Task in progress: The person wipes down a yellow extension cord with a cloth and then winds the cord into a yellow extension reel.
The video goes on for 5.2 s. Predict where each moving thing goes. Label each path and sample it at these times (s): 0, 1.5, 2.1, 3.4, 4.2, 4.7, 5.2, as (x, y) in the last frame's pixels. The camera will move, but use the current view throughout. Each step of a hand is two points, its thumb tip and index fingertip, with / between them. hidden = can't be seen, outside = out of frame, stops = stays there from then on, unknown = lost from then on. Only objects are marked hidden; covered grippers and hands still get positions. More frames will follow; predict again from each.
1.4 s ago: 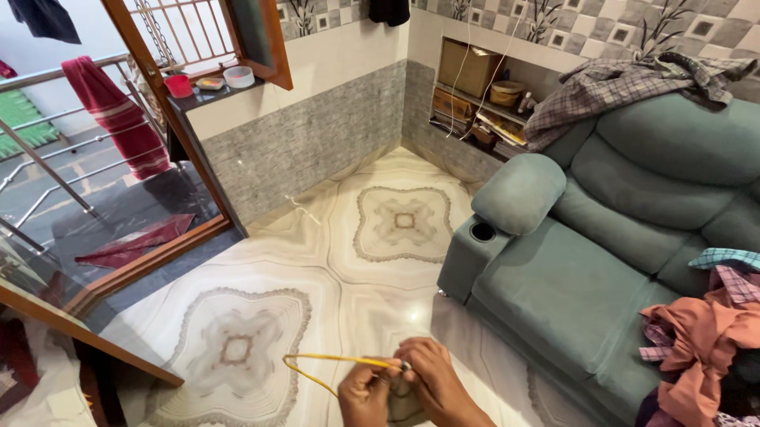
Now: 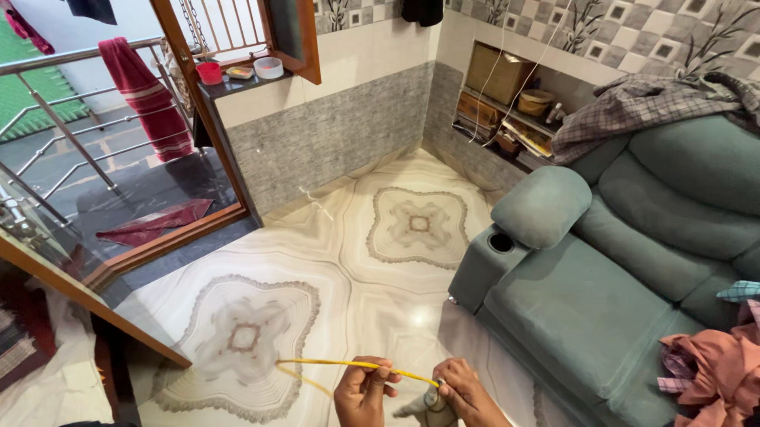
yellow extension cord: (350, 364) (387, 344) (389, 355) (414, 371) (396, 360) (403, 369) (401, 378)
grey-green wiping cloth: (430, 408) (433, 390) (453, 392) (484, 405) (455, 398) (479, 412) (472, 404)
left hand: (384, 366)/(386, 366) (426, 360)/(427, 359) (411, 364)/(413, 362) (465, 394)/(464, 388) (444, 378)/(442, 370) (449, 384)/(447, 378) (424, 378)/(424, 371)
right hand: (435, 386)/(431, 380) (437, 371)/(434, 363) (473, 375)/(470, 369) (487, 407)/(497, 396) (456, 402)/(466, 377) (491, 406)/(492, 395) (476, 395)/(482, 390)

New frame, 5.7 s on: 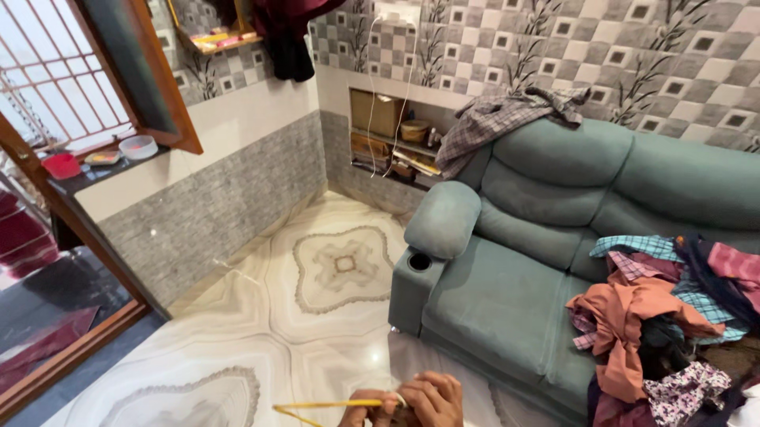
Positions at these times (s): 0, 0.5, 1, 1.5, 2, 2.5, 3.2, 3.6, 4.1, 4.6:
yellow extension cord: (338, 404) (353, 385) (347, 390) (356, 391) (358, 392) (354, 394) (344, 391) (348, 391) (341, 394) (349, 397)
grey-green wiping cloth: (403, 412) (416, 393) (417, 412) (423, 417) (425, 416) (414, 425) (404, 421) (430, 407) outside outside
left hand: (391, 402)/(388, 401) (405, 384)/(403, 383) (407, 391)/(403, 384) (397, 391)/(396, 391) (407, 397)/(404, 391) (411, 398)/(408, 395) (399, 393)/(399, 394) (382, 390)/(382, 388) (381, 396)/(380, 395) (394, 403)/(395, 402)
right hand: (400, 400)/(402, 387) (423, 391)/(424, 375) (427, 398)/(424, 380) (435, 402)/(433, 390) (437, 396)/(436, 391) (414, 401)/(414, 389) (410, 401)/(408, 384) (440, 390)/(438, 381) (428, 403)/(425, 392) (413, 409)/(411, 403)

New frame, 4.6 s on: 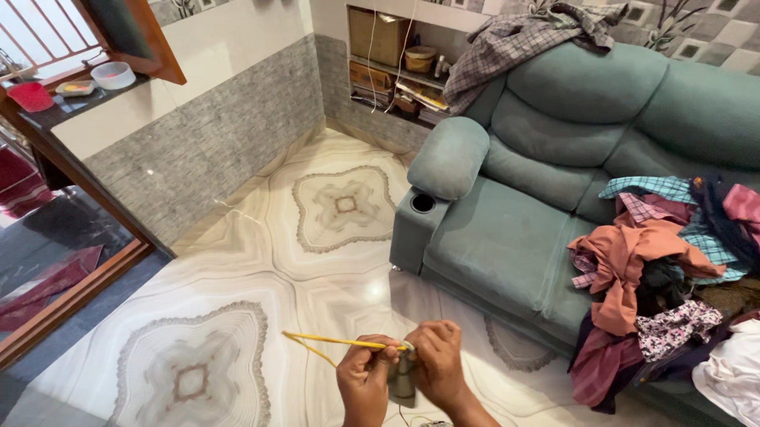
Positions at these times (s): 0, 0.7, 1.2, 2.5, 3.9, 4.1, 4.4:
grey-green wiping cloth: (403, 376) (408, 381) (421, 370) (407, 359) (403, 355) (423, 352) (395, 356)
left hand: (393, 347)/(394, 346) (397, 336)/(403, 336) (385, 338)/(390, 339) (395, 333)/(399, 331) (390, 324)/(393, 321) (377, 326)/(381, 322) (385, 328)/(387, 323)
right hand: (412, 352)/(410, 347) (408, 349)/(408, 343) (430, 344)/(430, 340) (409, 345)/(407, 332) (408, 335)/(408, 325) (423, 337)/(424, 328) (400, 341)/(398, 324)

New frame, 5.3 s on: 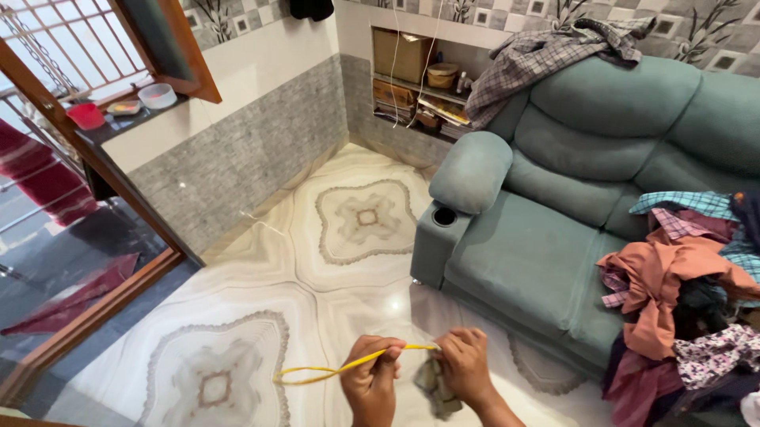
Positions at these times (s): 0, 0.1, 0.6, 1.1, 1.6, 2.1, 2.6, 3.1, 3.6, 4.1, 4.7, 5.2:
yellow extension cord: (350, 365) (351, 367) (351, 373) (355, 373) (346, 339) (350, 328) (373, 341) (434, 354) (427, 350) (420, 348) (402, 338) (335, 399)
grey-green wiping cloth: (436, 383) (436, 369) (427, 377) (415, 387) (444, 379) (428, 385) (458, 345) (461, 363) (460, 353) (451, 343) (463, 297) (414, 361)
left hand: (396, 346)/(401, 345) (398, 349)/(401, 348) (397, 352)/(399, 348) (405, 353)/(411, 349) (371, 345)/(364, 323) (405, 335)/(413, 335) (436, 371)/(431, 366) (423, 362)/(422, 373) (414, 361)/(415, 369) (410, 359)/(412, 369) (391, 346)/(395, 352) (404, 359)/(403, 360)
right hand: (437, 354)/(435, 346) (443, 359)/(442, 350) (430, 351)/(431, 347) (415, 358)/(412, 349) (442, 346)/(443, 344) (426, 352)/(429, 351) (461, 343)/(457, 329) (466, 346)/(465, 336) (462, 335)/(461, 327) (450, 333)/(448, 321) (481, 300)/(470, 294) (423, 361)/(420, 348)

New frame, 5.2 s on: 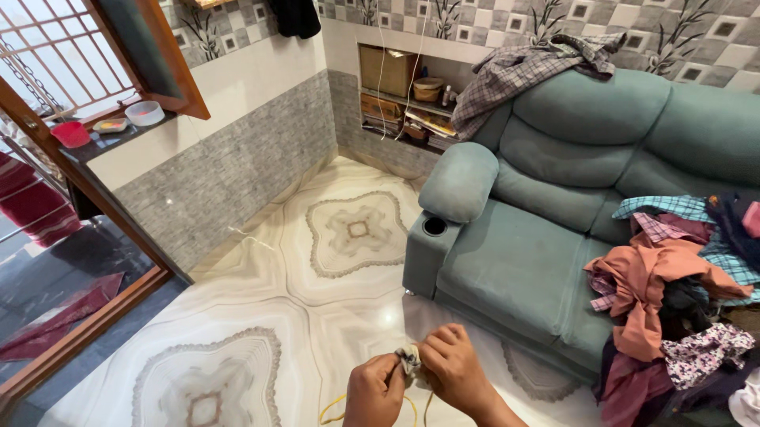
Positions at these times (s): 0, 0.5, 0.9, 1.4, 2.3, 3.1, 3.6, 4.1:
yellow extension cord: (332, 406) (412, 357) (422, 361) (460, 416) (474, 330) (472, 334) (470, 341) (481, 339)
grey-green wiping cloth: (411, 365) (443, 352) (451, 364) (455, 378) (491, 343) (497, 335) (487, 355) (494, 350)
left hand: (401, 364)/(400, 365) (399, 365)/(398, 363) (406, 369)/(405, 369) (439, 372)/(439, 366) (464, 338)/(463, 335) (462, 343)/(462, 341) (458, 348)/(457, 346) (469, 346)/(468, 344)
right hand: (420, 366)/(417, 353) (451, 354)/(444, 336) (463, 362)/(463, 354) (460, 382)/(451, 359) (498, 337)/(495, 325) (502, 331)/(493, 320) (498, 347)/(487, 336) (504, 348)/(493, 332)

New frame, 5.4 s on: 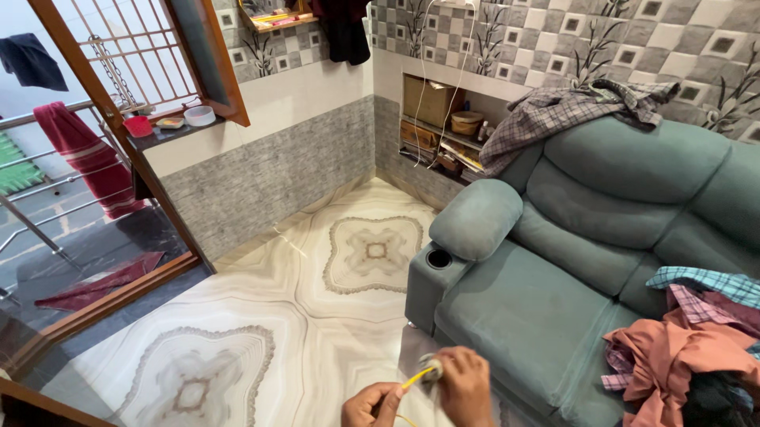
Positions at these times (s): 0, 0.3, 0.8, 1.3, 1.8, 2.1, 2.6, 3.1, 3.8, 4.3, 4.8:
yellow extension cord: (411, 381) (412, 390) (423, 385) (406, 385) (397, 381) (398, 338) (341, 314) (309, 346) (316, 303) (332, 320) (331, 326)
grey-green wiping cloth: (431, 372) (421, 388) (429, 384) (422, 359) (410, 347) (442, 313) (416, 293) (297, 319) (421, 310) (349, 299) (321, 307)
left hand: (401, 391)/(402, 392) (403, 390)/(407, 394) (416, 382)/(415, 387) (394, 393)/(395, 396) (393, 380)/(393, 380) (373, 355)/(375, 362) (327, 327)/(332, 334) (305, 327)/(311, 318) (286, 321)/(292, 324) (319, 328)/(324, 328) (316, 333)/(317, 339)
right hand: (437, 375)/(434, 359) (426, 385)/(422, 367) (429, 383)/(428, 367) (417, 370)/(415, 359) (407, 368)/(405, 355) (434, 327)/(431, 311) (431, 293)/(424, 280) (305, 315)/(298, 301) (441, 289)/(440, 289) (365, 311)/(360, 298) (332, 304)/(326, 291)

